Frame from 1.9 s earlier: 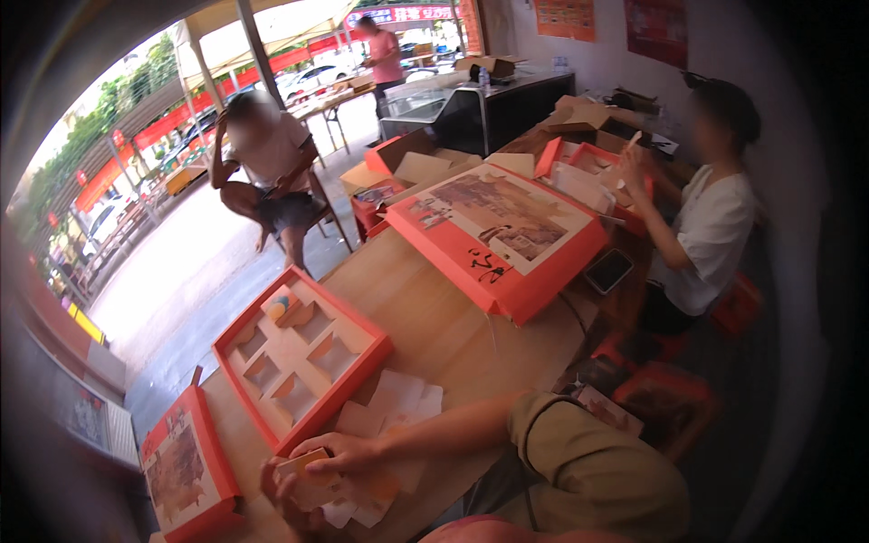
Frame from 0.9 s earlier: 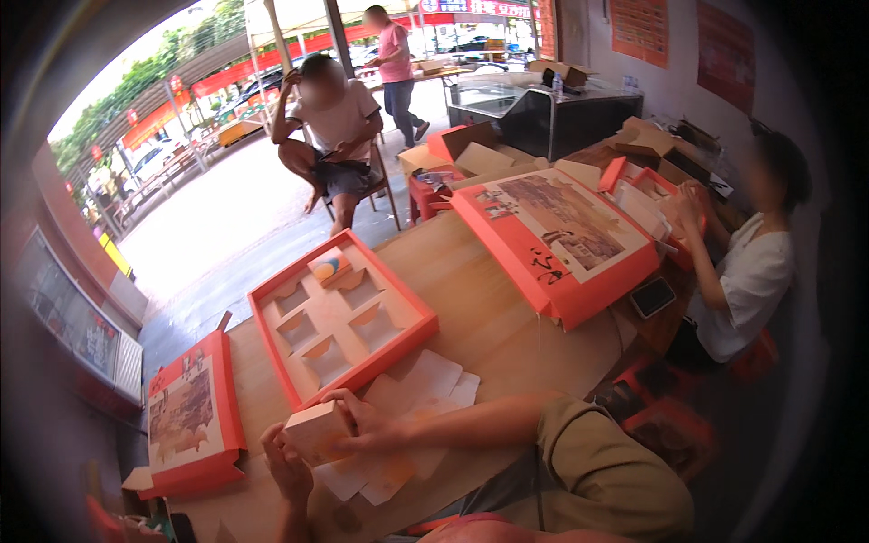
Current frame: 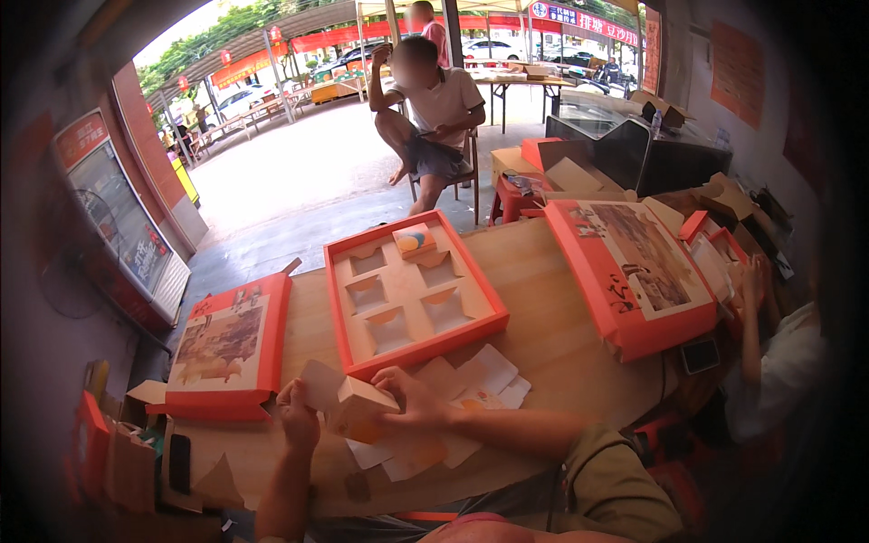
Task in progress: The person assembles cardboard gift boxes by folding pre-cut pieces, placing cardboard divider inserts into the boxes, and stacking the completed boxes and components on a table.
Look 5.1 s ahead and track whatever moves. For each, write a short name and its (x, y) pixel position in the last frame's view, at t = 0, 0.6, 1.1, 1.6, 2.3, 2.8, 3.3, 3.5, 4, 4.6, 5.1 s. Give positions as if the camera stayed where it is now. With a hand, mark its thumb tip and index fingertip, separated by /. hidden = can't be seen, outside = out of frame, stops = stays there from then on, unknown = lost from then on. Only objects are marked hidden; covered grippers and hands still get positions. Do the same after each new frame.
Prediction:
small beige carton with yellow circle: (358, 407) (370, 379) (376, 380) (376, 377) (371, 387) (360, 392) (364, 390) (364, 390) (348, 377) (354, 386) (359, 389)
left hand: (295, 385)/(305, 388) (322, 399)/(333, 386) (361, 409)/(352, 375) (342, 398)/(341, 403) (356, 403)/(363, 395) (334, 406)/(350, 390) (317, 408)/(337, 400) (312, 401)/(335, 398) (312, 387)/(315, 379) (319, 388)/(324, 378) (325, 388)/(321, 374)
right hand: (376, 420)/(372, 384) (373, 413)/(374, 377) (378, 412)/(376, 385) (378, 404)/(379, 374) (379, 416)/(371, 382) (370, 421)/(365, 384) (371, 419)/(365, 390) (371, 421)/(365, 390) (379, 393)/(382, 356) (383, 400)/(388, 366) (380, 407)/(385, 390)

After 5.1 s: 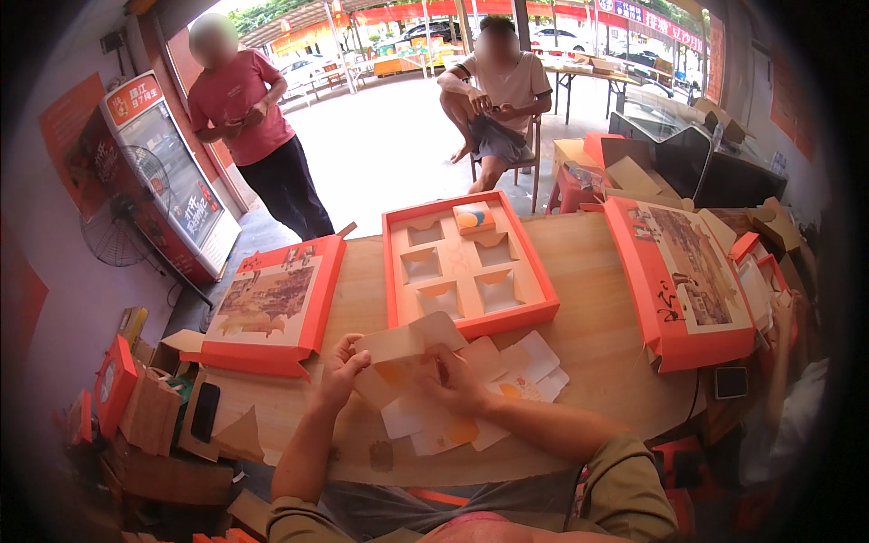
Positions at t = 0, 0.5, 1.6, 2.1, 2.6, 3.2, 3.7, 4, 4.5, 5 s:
small beige carton with yellow circle: (402, 358) (406, 362) (401, 365) (364, 340) (428, 420) (437, 422) (444, 426) stops
left hand: (367, 353)/(364, 339) (376, 364)/(371, 339) (386, 360)/(380, 344) (344, 342)/(343, 329) (436, 407)/(426, 380) (437, 404)/(437, 371) (450, 401)/(448, 383) (417, 346)/(407, 352) (467, 241)/(459, 204) (469, 237)/(458, 204)
right hand: (418, 379)/(427, 363) (422, 377)/(426, 369) (434, 364)/(434, 323) (452, 339)/(447, 319) (446, 321)/(425, 323) (519, 398)/(526, 362) (423, 377)/(419, 368) (431, 371)/(423, 369) (422, 381)/(416, 379) (425, 385)/(418, 383)

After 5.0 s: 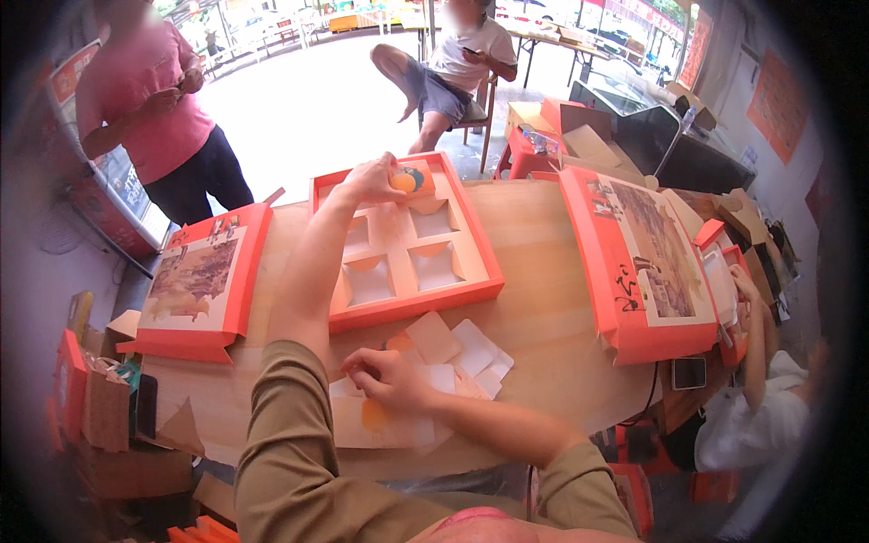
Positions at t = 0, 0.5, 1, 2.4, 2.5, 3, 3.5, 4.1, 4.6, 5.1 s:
small orange carton with yellow and teal circles: (411, 181) (396, 183) (352, 345) (350, 347) (350, 347) (350, 346) (332, 349) stops
left hand: (403, 202)/(392, 164) (389, 207)/(370, 162) (351, 372)/(310, 342) (321, 351)/(315, 317) (324, 353)/(320, 316) (324, 353)/(323, 321) (306, 347)/(309, 319) (314, 343)/(315, 321) (307, 341)/(310, 315) (302, 339)/(311, 313)
right hand: (353, 372)/(347, 370) (352, 365)/(341, 357) (354, 365)/(355, 325) (366, 356)/(376, 303) (366, 356)/(377, 302) (363, 358)/(373, 316) (361, 358)/(360, 323) (365, 364)/(364, 318) (373, 360)/(365, 324) (362, 369)/(363, 319)

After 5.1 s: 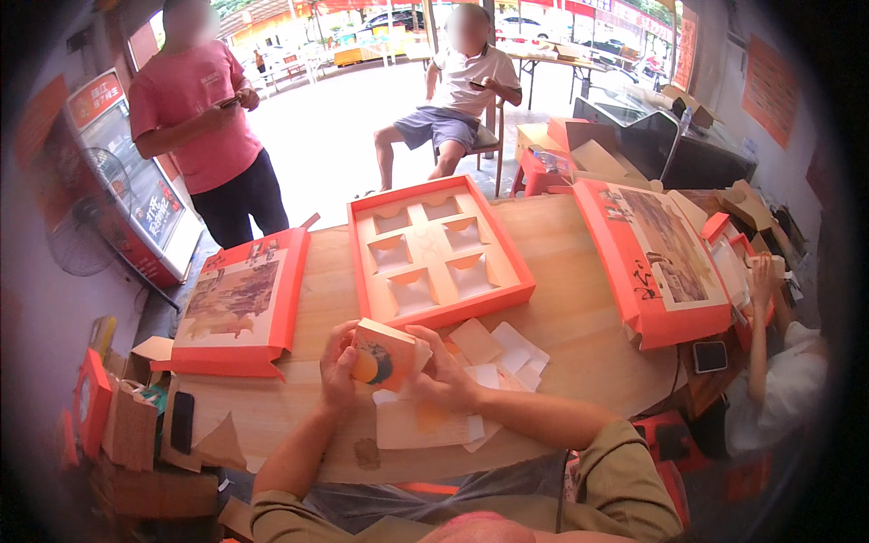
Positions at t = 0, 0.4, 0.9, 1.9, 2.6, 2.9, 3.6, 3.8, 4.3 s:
small orange carton with yellow and teal circles: (383, 356) (376, 357) (391, 366) (391, 365) (403, 352) (393, 352) (386, 360) (389, 359) (389, 351)
left hand: (352, 348)/(358, 325) (339, 354)/(349, 322) (358, 371)/(367, 335) (359, 366)/(361, 335) (381, 363)/(375, 336) (375, 358)/(374, 336) (363, 359)/(356, 348) (356, 360)/(354, 341) (346, 355)/(342, 332)
right hand: (410, 374)/(409, 326) (412, 366)/(412, 319) (412, 352)/(413, 332) (419, 350)/(421, 332) (417, 354)/(417, 318) (408, 356)/(410, 321) (410, 356)/(409, 328) (414, 348)/(408, 326) (425, 337)/(411, 328)

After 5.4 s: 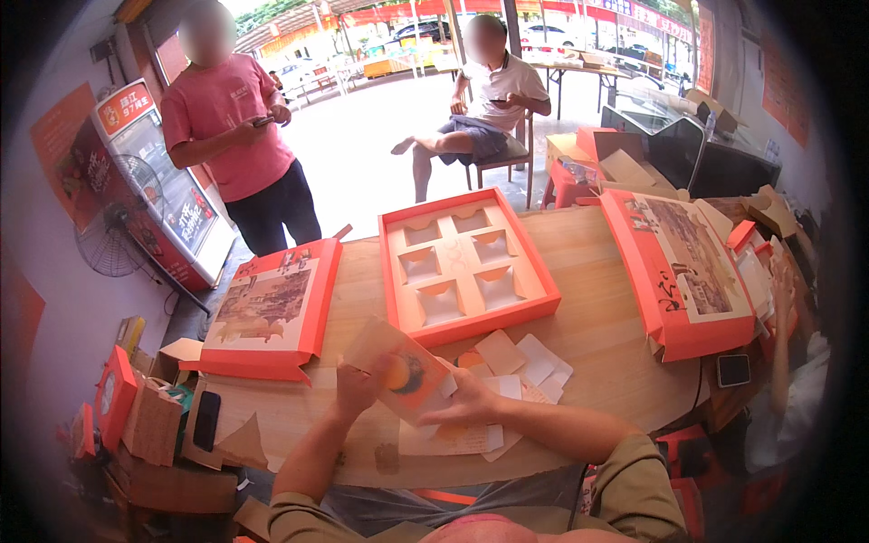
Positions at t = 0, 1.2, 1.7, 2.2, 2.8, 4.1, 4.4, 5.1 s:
small orange carton with yellow and teal circles: (406, 375) (427, 363) (419, 389) (451, 414) (450, 418) (457, 416) stops
bunch of flattened cartons: (513, 372) (513, 372) (513, 372) (513, 372) (509, 377) (468, 396) (461, 396) (459, 401)
left hand: (389, 354)/(392, 347) (394, 352)/(385, 323) (402, 375)/(401, 341) (445, 402)/(443, 362) (440, 399)/(446, 369) (449, 399)/(446, 367) (455, 402)/(452, 363) (464, 402)/(456, 362)
right hand: (420, 412)/(415, 361) (440, 365)/(438, 340) (476, 334)/(442, 344) (464, 317)/(444, 324) (465, 453)/(459, 420) (492, 435)/(467, 400) (495, 445)/(477, 388) (492, 430)/(503, 361)

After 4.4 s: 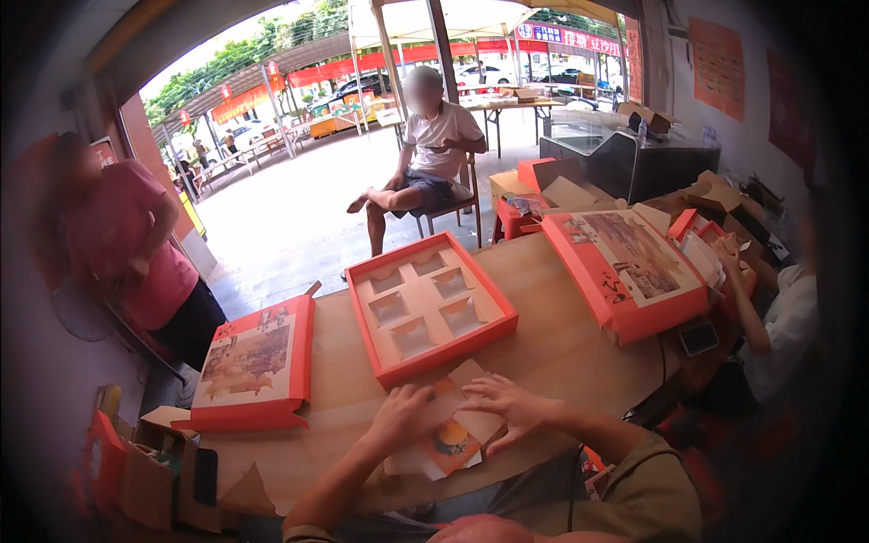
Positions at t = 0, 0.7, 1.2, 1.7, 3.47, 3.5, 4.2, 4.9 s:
small orange carton with yellow and teal circles: (449, 437) (453, 436) (452, 440) (442, 410) (338, 393) (329, 391) hidden hidden
bunch of flattened cartons: (447, 417) (446, 423) (443, 427) (430, 407) (334, 402) (327, 398) hidden hidden
left hand: (443, 424)/(433, 389) (450, 422)/(437, 389) (444, 425)/(438, 394) (422, 412)/(400, 380) (267, 367)/(260, 356) (265, 367)/(259, 356) (316, 407)/(294, 382) (367, 351)/(356, 330)
right hand: (488, 453)/(460, 406) (482, 441)/(478, 378) (482, 443)/(476, 387) (484, 404)/(471, 386) (346, 396)/(344, 387) (337, 393)/(336, 386) (368, 413)/(352, 388) (449, 383)/(438, 356)

